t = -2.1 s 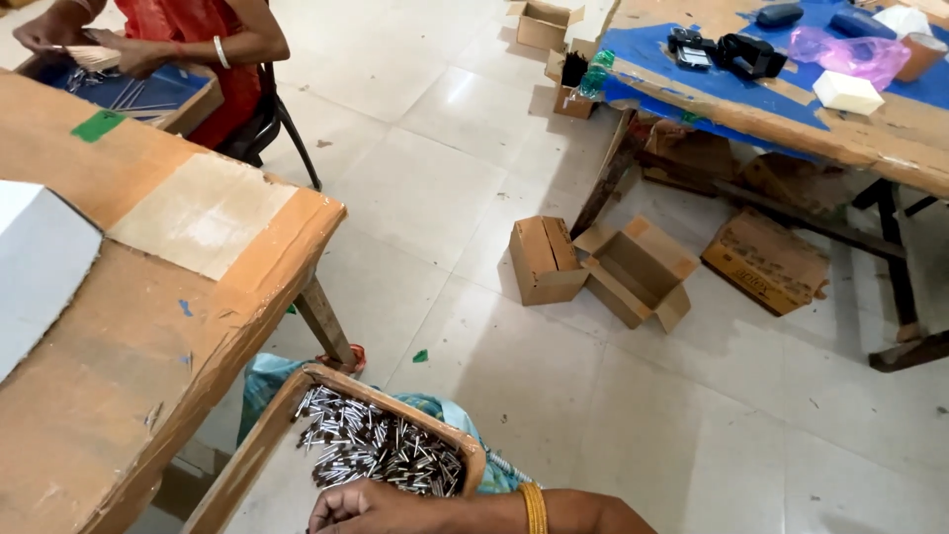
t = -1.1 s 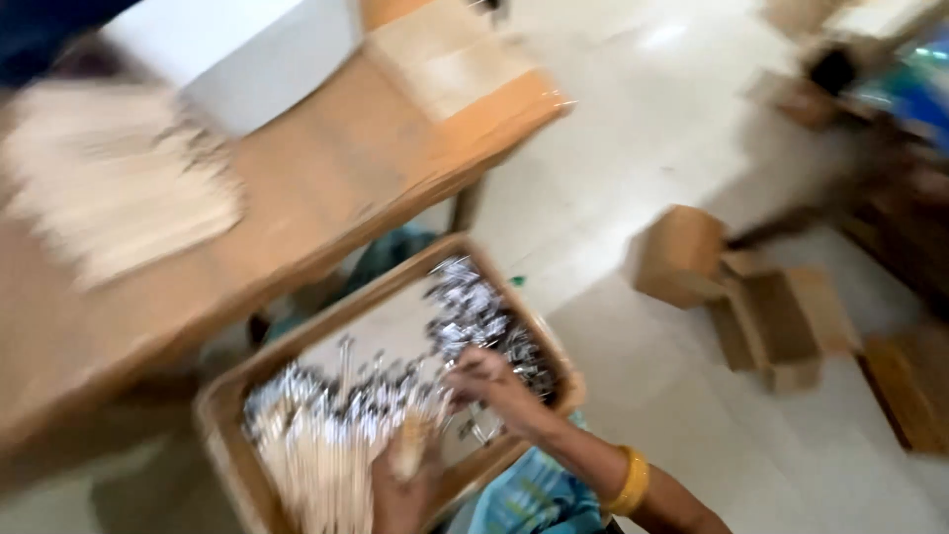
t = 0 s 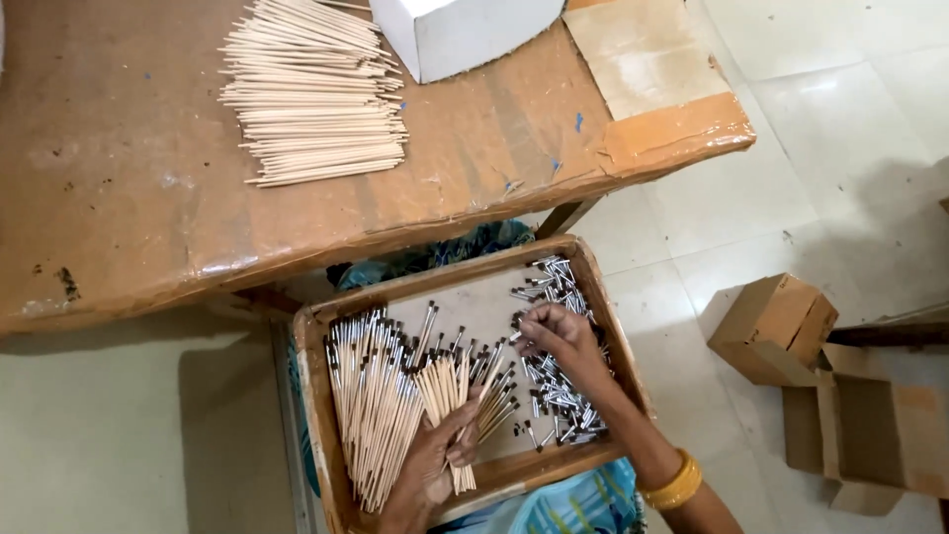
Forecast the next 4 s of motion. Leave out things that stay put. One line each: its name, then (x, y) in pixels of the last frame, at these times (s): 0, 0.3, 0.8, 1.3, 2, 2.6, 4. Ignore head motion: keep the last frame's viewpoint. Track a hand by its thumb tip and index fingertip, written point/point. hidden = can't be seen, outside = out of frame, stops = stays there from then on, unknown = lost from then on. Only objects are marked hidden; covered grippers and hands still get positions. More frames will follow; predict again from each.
bundle of wooden sticks: (446, 408) (451, 409) (435, 431) (434, 419) (448, 417) (394, 436) (422, 429)
metal brush head with black bristles: hidden hidden hidden (503, 337) (507, 376) hidden hidden
left hand: (472, 405)/(479, 400) (475, 408)/(487, 398) (444, 441)/(443, 417) (464, 422)/(460, 433) (478, 428)/(479, 423) (416, 432)/(412, 412) (437, 441)/(441, 430)
right hand: (525, 328)/(520, 325) (529, 337)/(522, 343) (513, 318)/(514, 307) (505, 334)/(506, 330) (507, 371)/(507, 376) (527, 300)/(521, 289) (525, 308)/(521, 295)

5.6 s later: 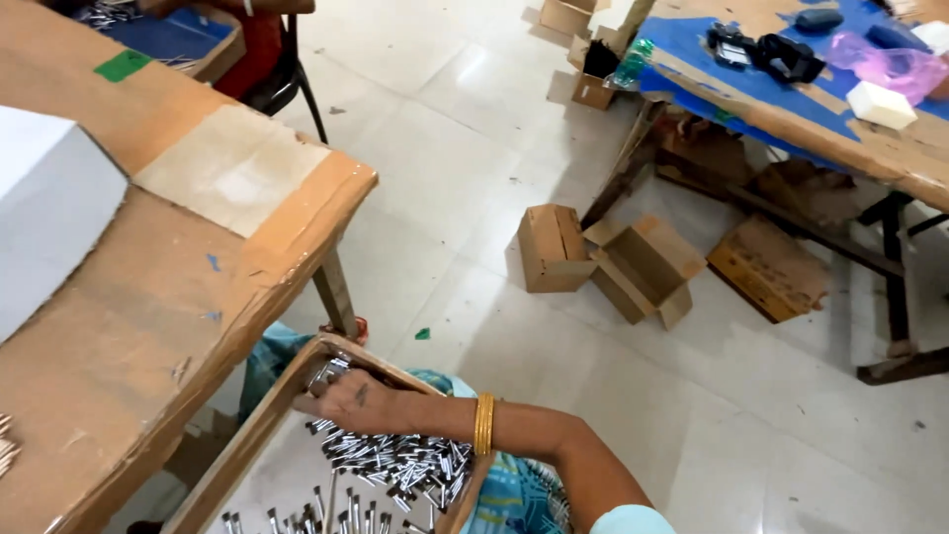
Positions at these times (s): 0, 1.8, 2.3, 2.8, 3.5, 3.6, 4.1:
right hand: (327, 407)/(297, 399) (343, 420)/(342, 409) (342, 421)/(337, 409) (338, 478)/(334, 477) (340, 473)/(336, 474) (333, 433)/(313, 434) (321, 449)/(315, 450)

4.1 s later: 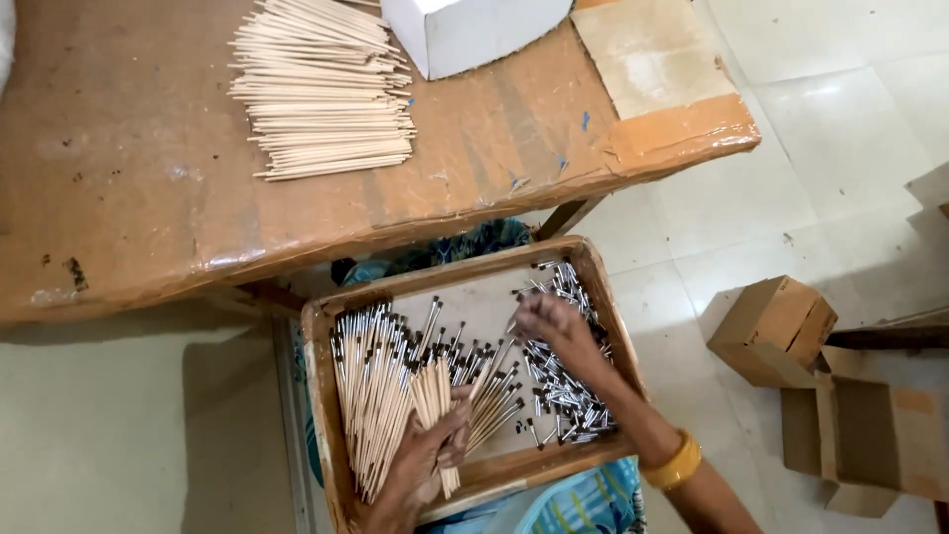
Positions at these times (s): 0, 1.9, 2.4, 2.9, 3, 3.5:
bundle of wooden sticks: (434, 411) hidden hidden hidden (422, 429) (411, 419)
right hand: (524, 316)/(519, 313) (520, 296)/(513, 281) (498, 358)/(491, 364) (502, 373)/(497, 370) (543, 346)/(533, 335) (518, 292)/(507, 272)

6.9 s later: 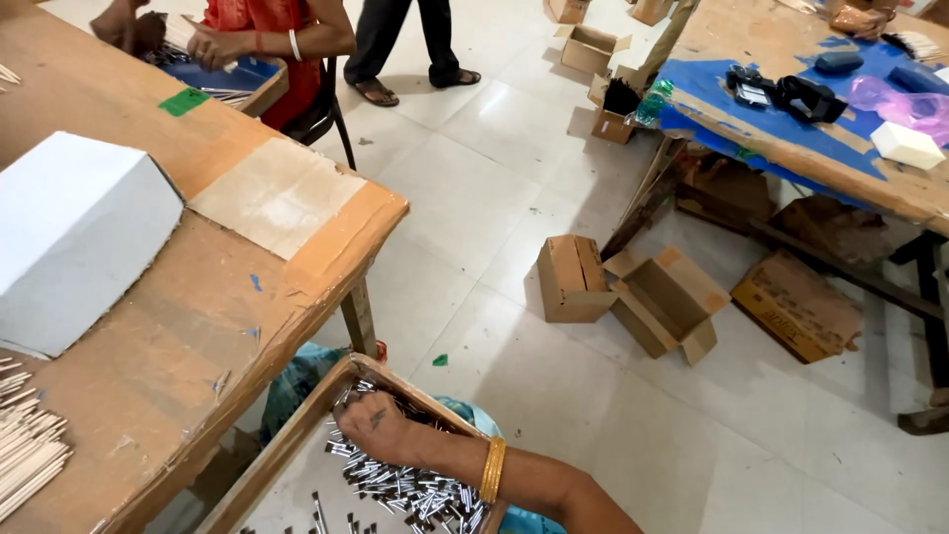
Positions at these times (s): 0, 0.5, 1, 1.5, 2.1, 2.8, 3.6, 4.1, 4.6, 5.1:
metal brush head with black bristles: hidden hidden (350, 510) (363, 525) hidden hidden hidden hidden hidden hidden
right hand: (353, 426)/(344, 413) (382, 446)/(368, 439) (349, 499)/(348, 502) (356, 511)/(361, 514) (333, 424)/(322, 416) (351, 507)/(353, 512) (325, 441)/(311, 436) (335, 511)/(336, 517) (346, 477)/(339, 475) (322, 481)/(322, 477)

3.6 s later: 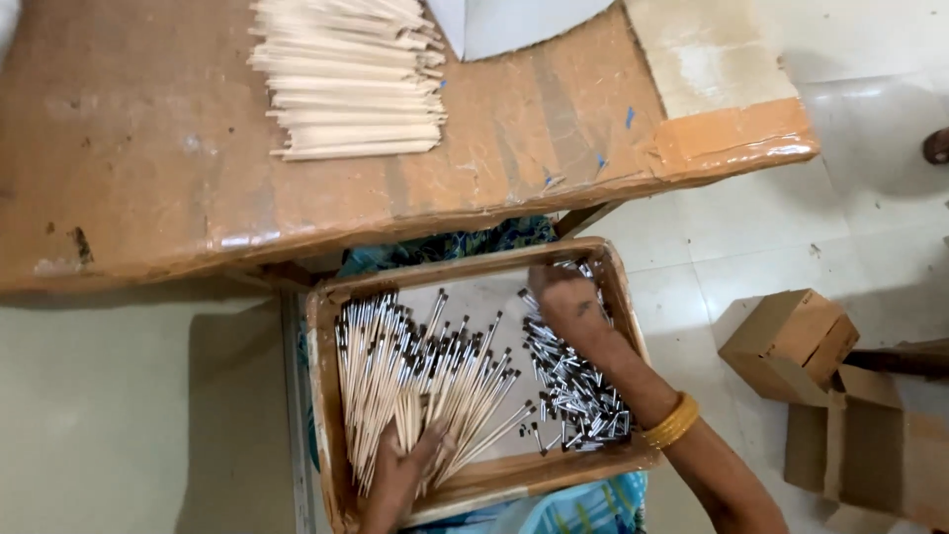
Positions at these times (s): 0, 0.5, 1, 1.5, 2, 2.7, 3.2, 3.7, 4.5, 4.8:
bundle of wooden sticks: (412, 423) (456, 411) (459, 428) (429, 420) (471, 422) (438, 415) (475, 425) (424, 423) (445, 427) (435, 423)
metal brush head with black bristles: hidden hidden hidden (525, 325) (513, 372) hidden hidden hidden hidden hidden
left hand: (442, 425)/(438, 416) (486, 414)/(495, 406) (450, 449)/(451, 405) (459, 424)/(465, 406) (487, 429)/(491, 406) (465, 423)/(463, 427) (482, 434)/(487, 421) (457, 427)/(464, 408) (452, 440)/(452, 412) (451, 433)/(458, 426)
right hand: (543, 290)/(537, 276) (536, 350)/(531, 354) (531, 327)/(526, 320) (530, 318)/(530, 314) (515, 369)/(515, 374) (532, 322)/(530, 316) (514, 373)/(514, 379) (517, 326)/(513, 320) (534, 323)/(524, 305) (555, 296)/(553, 282)

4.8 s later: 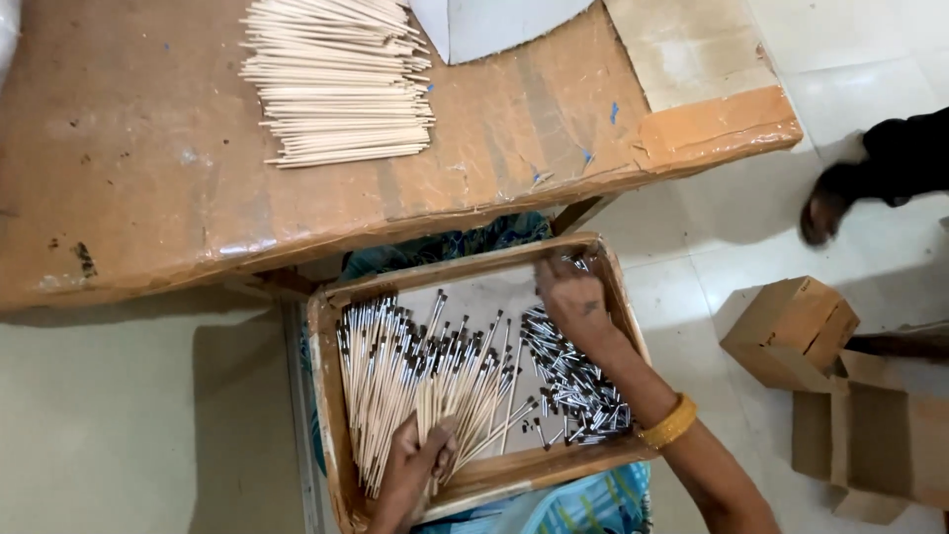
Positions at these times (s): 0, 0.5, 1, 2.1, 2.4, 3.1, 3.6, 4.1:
bundle of wooden sticks: (433, 415) (464, 410) (433, 420) (470, 417) (506, 408) (452, 414) (462, 416) (436, 423)
metal brush head with black bristles: hidden hidden hidden hidden hidden (524, 356) (526, 382) hidden
left hand: (449, 424)/(456, 418) (490, 416)/(496, 413) (443, 431)/(445, 413) (459, 428)/(468, 391) (497, 423)/(503, 397) (477, 417)/(479, 413) (489, 423)/(498, 415) (444, 434)/(442, 407)
right hand: (547, 286)/(543, 272) (529, 355)/(526, 360) (552, 298)/(549, 284) (524, 344)/(517, 344) (543, 300)/(537, 291) (534, 342)/(529, 346) (530, 366)/(529, 373) (538, 309)/(528, 296)

